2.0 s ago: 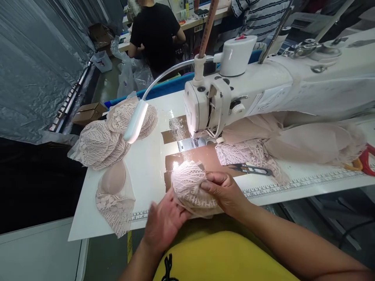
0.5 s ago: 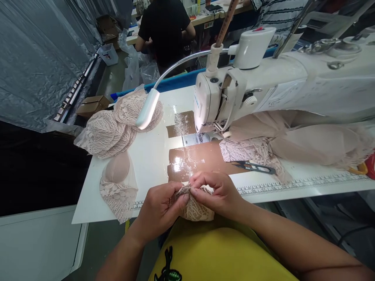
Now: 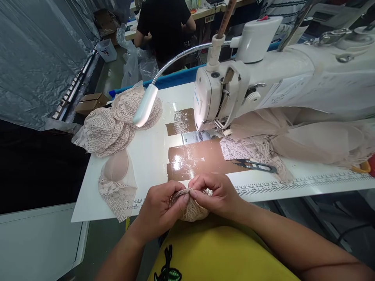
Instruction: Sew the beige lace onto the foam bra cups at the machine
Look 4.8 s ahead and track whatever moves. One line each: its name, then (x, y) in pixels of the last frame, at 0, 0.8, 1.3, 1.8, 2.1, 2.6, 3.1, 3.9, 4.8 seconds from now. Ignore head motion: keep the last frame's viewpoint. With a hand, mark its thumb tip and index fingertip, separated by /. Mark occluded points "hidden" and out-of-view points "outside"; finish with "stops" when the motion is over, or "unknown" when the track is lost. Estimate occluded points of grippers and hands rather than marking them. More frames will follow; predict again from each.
beige lace-covered foam bra cup: (192, 205) (203, 202) (160, 155) (185, 148) (190, 154) (185, 148) (184, 143) (165, 155) (156, 169)
beige lace-covered foam bra cup: (118, 183) (118, 183) (118, 183) (118, 183) (118, 183) (118, 183) (118, 183) (118, 183) (197, 226)
left hand: (185, 197)/(186, 198) (198, 191)/(193, 195) (160, 150)/(158, 155) (209, 158)/(203, 163) (209, 156)/(205, 163) (198, 147)/(202, 142) (198, 147)/(200, 139) (172, 151)/(169, 143) (179, 211)/(169, 214)
right hand: (192, 192)/(196, 197) (200, 186)/(205, 191) (225, 156)/(222, 159) (215, 155)/(209, 158) (212, 155)/(208, 156) (213, 149)/(204, 147) (215, 150)/(204, 149) (211, 149)/(203, 145) (213, 213)/(200, 201)

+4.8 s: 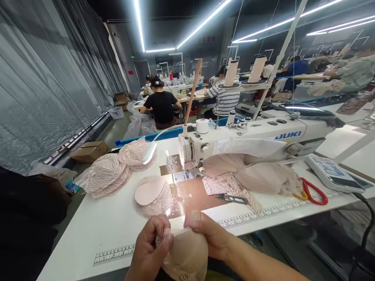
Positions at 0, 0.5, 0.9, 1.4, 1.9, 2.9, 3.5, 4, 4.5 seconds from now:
beige lace-covered foam bra cup: (153, 195) (141, 204) (108, 217) stops
beige lace-covered foam bra cup: (186, 254) (217, 272) (246, 243) (169, 276) (180, 222) (186, 246) (173, 236) (176, 220) (177, 253)
left hand: (169, 229)/(161, 239) (149, 216)/(147, 203) (116, 231)/(113, 218) outside/(179, 261) (150, 228)/(149, 232) (166, 247)/(171, 240) (152, 218)/(163, 208) (182, 241)/(181, 229) (178, 251)/(181, 227)
right hand: (193, 225)/(186, 224) outside (253, 230)/(248, 228) (179, 265)/(178, 257) (200, 206)/(203, 211) (191, 237)/(190, 222) (194, 211)/(195, 227) (191, 208)/(198, 215) (183, 237)/(184, 240)

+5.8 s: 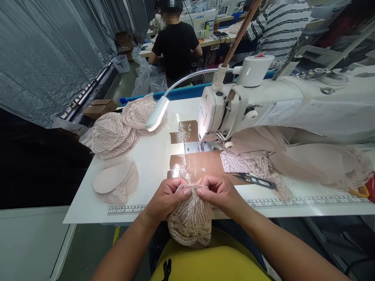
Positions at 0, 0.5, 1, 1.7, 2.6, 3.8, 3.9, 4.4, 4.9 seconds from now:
beige lace-covered foam bra cup: (190, 215) (163, 152) (186, 159) (188, 153) (182, 149) (198, 185) (200, 184) (195, 178) (189, 166)
left hand: (191, 190)/(188, 195) (170, 151)/(167, 158) (210, 167)/(205, 173) (202, 154)/(207, 151) (193, 152)/(199, 145) (202, 173)/(204, 163) (205, 172)/(207, 163) (199, 164)/(205, 153) (191, 163)/(202, 159)
right hand: (196, 190)/(207, 196) (226, 164)/(223, 168) (214, 167)/(208, 167) (213, 158)/(204, 155) (215, 161)/(203, 155) (214, 161)/(205, 160) stops

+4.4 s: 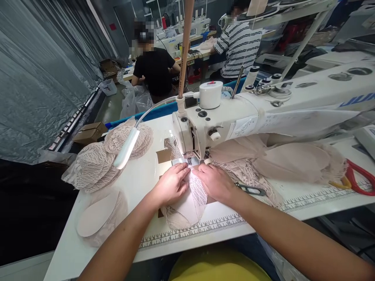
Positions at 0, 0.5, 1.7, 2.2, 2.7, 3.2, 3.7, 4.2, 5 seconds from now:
beige lace-covered foam bra cup: (186, 198) (177, 188) (172, 186) (171, 184) (169, 172) (167, 167) (177, 185) (177, 188) (175, 178)
left hand: (187, 183)/(191, 169) (178, 184)/(189, 177) (189, 185)/(194, 178) (182, 183)/(192, 173) (183, 174)/(191, 169) (180, 168)/(189, 163) (180, 174)/(179, 175) (186, 182)/(191, 175) (181, 178)/(192, 170)
right hand: (201, 175)/(194, 173) (202, 174)/(195, 174) (208, 191)/(201, 191) (207, 187)/(201, 188) (199, 176)/(191, 172) (199, 172)/(190, 169) (201, 170)/(194, 169) (201, 174)/(193, 173) (198, 173)/(192, 171)

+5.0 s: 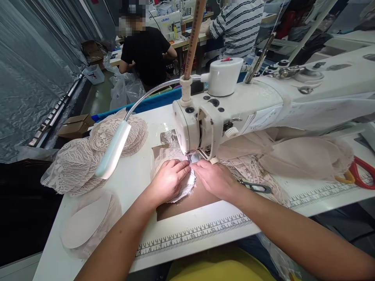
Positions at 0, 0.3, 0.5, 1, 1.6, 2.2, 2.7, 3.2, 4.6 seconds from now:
beige lace-covered foam bra cup: (174, 177) (173, 173) (172, 168) (170, 167) (169, 166) (169, 165) (168, 166) (165, 167) (164, 168)
left hand: (181, 176)/(193, 168) (185, 175)/(193, 168) (186, 174)/(192, 166) (188, 179)/(191, 168) (187, 178)/(191, 171) (188, 178)/(191, 172) (189, 179)/(191, 167) (189, 181)/(191, 177) (189, 176)/(191, 167)

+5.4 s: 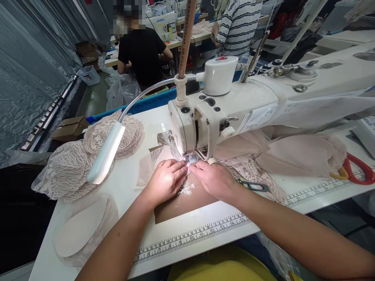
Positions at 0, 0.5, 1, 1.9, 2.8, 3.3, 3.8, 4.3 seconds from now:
beige lace-covered foam bra cup: (86, 229) (86, 229) (86, 229) (192, 223) (184, 197) (181, 191) (180, 187) (175, 184)
beige lace-covered foam bra cup: (161, 166) (157, 163) (147, 165) stops
left hand: (186, 177)/(190, 169) (176, 164)/(179, 157) (160, 166)/(157, 155) (178, 199)/(177, 196) (188, 181)/(189, 167) (186, 178)/(188, 162) (189, 183)/(191, 174) (182, 178)/(185, 170)

